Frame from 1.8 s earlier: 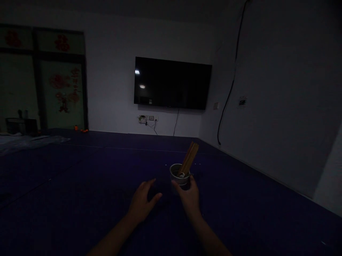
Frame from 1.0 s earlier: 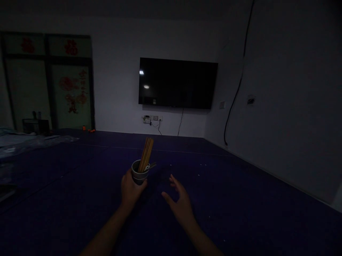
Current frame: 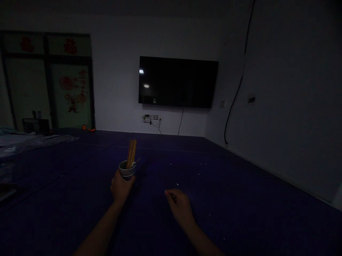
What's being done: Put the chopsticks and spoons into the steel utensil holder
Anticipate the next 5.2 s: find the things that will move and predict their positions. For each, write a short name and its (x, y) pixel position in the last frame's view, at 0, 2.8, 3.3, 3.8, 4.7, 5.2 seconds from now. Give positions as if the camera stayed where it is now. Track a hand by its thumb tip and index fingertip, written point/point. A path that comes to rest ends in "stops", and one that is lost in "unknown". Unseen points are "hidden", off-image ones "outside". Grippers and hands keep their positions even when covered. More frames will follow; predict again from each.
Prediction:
bunch of wooden chopsticks: (131, 156) hidden (92, 187) (92, 188) (91, 191) (93, 189)
right hand: (166, 191)/(162, 196) (168, 193)/(164, 196) (167, 194)/(163, 197) (165, 197)/(161, 201) stops

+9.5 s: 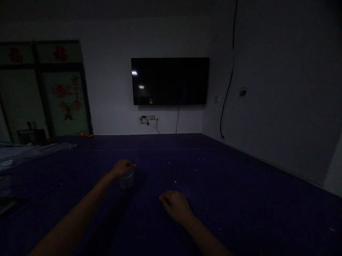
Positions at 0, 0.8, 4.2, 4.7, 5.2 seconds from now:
metal spoon: hidden hidden hidden (108, 171) (107, 189)

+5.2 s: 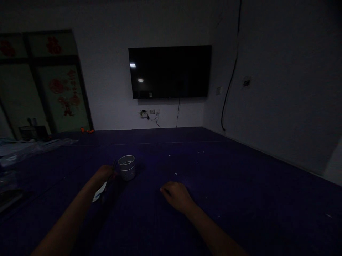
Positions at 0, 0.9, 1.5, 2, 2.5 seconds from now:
metal spoon: (110, 181) (114, 188) stops
left hand: (117, 174)/(114, 174) (118, 179)/(121, 177) (119, 179)/(122, 181) (116, 179)/(118, 179) unknown

